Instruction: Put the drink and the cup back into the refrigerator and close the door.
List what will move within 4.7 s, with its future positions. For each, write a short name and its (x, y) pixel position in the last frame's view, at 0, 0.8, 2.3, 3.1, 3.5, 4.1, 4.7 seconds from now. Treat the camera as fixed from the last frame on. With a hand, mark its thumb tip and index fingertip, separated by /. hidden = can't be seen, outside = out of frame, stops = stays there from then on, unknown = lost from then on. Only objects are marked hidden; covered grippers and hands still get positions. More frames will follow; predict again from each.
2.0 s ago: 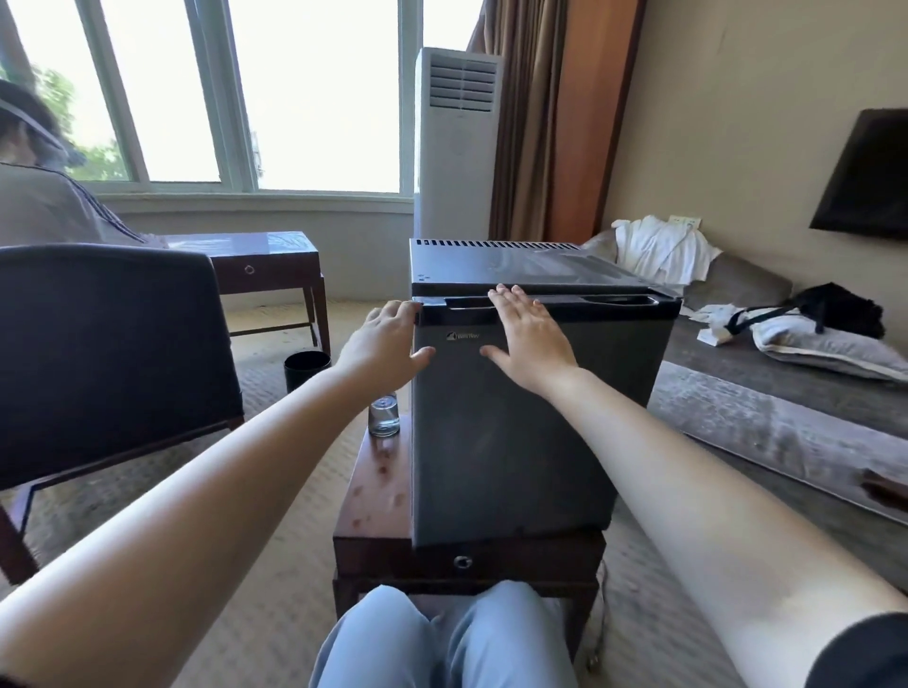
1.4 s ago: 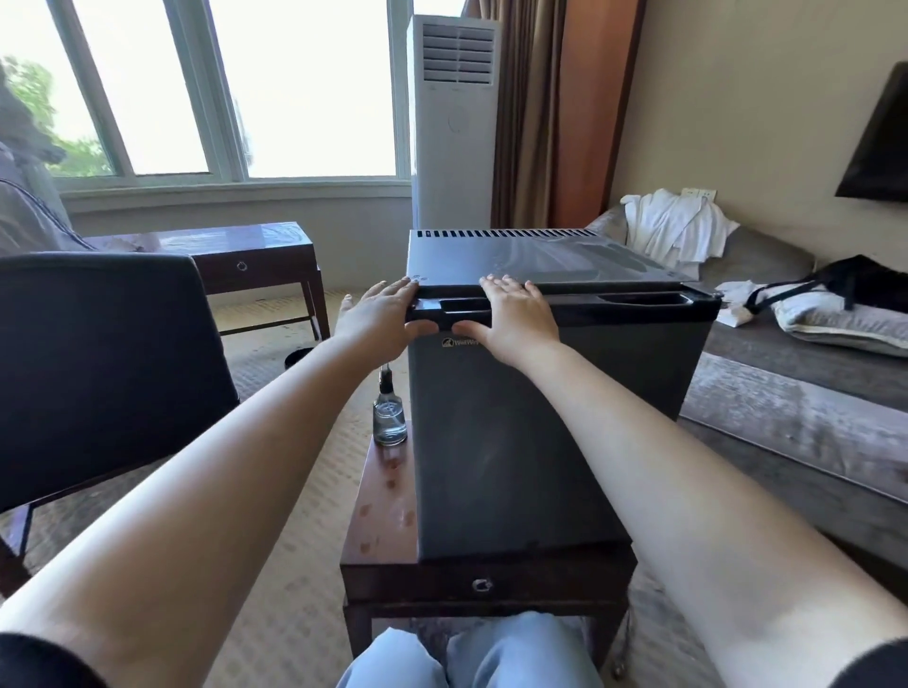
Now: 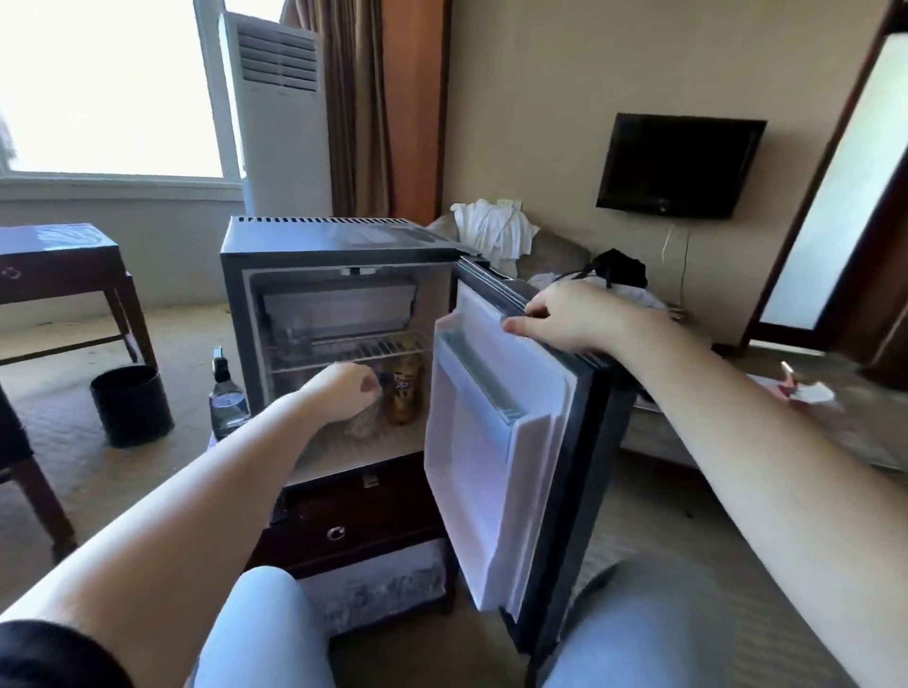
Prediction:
dark mini fridge door: (508, 443) (577, 412) (469, 424) stops
clear water bottle with dark green label: (291, 383) (291, 383) (291, 383) (291, 383) (291, 383) (291, 383) (303, 402)
left hand: (377, 388)/(375, 388) (365, 446)/(358, 440) (323, 460)/(316, 454) (343, 495)/(331, 482) (324, 477)/(297, 450) (339, 466)/(297, 443) (323, 462)/(298, 454)
right hand: (505, 324)/(544, 333) (575, 341)/(587, 294) (363, 447)/(361, 431) (456, 487)/(455, 475) (355, 484)/(354, 470) (352, 504)/(348, 494) (329, 449)/(331, 434)

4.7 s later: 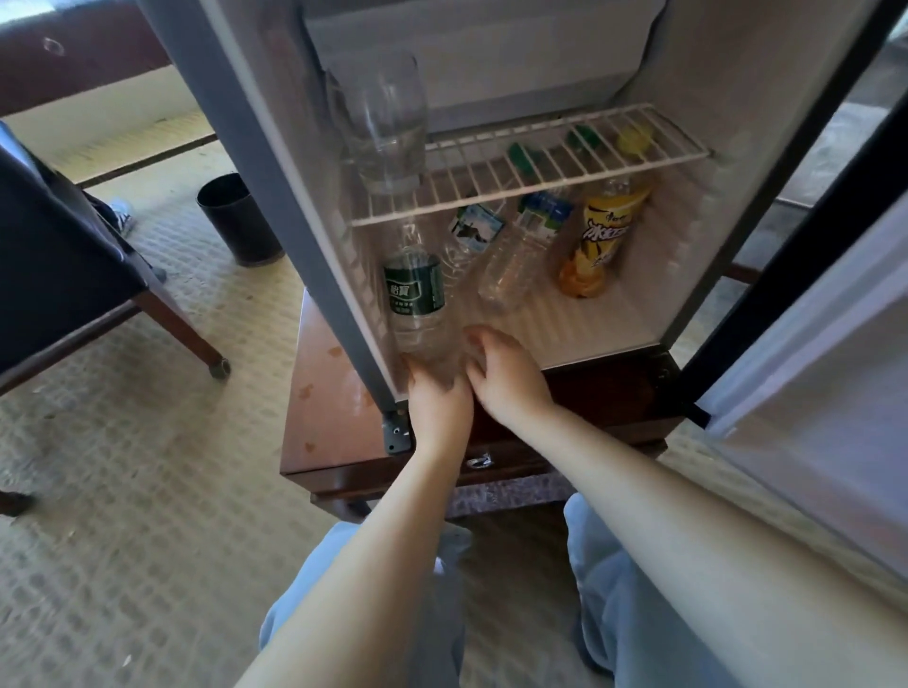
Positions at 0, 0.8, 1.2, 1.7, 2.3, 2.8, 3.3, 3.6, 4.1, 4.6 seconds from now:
dark mini fridge door: (837, 390) (837, 390) (837, 390) (837, 390) (837, 390) (837, 390) outside outside outside (800, 669)
clear water bottle with dark green label: (416, 288) (453, 268) (443, 264) (443, 287) stops
left hand: (455, 373)/(416, 351) (453, 369)/(421, 322) (442, 373)/(412, 331) (479, 448)/(463, 389) (527, 635)/(506, 511) outside/(618, 562) outside/(697, 622) outside unknown
right hand: (464, 355)/(467, 325) (429, 283)/(469, 252) (426, 295)/(468, 254) (635, 422)/(651, 381) outside unknown

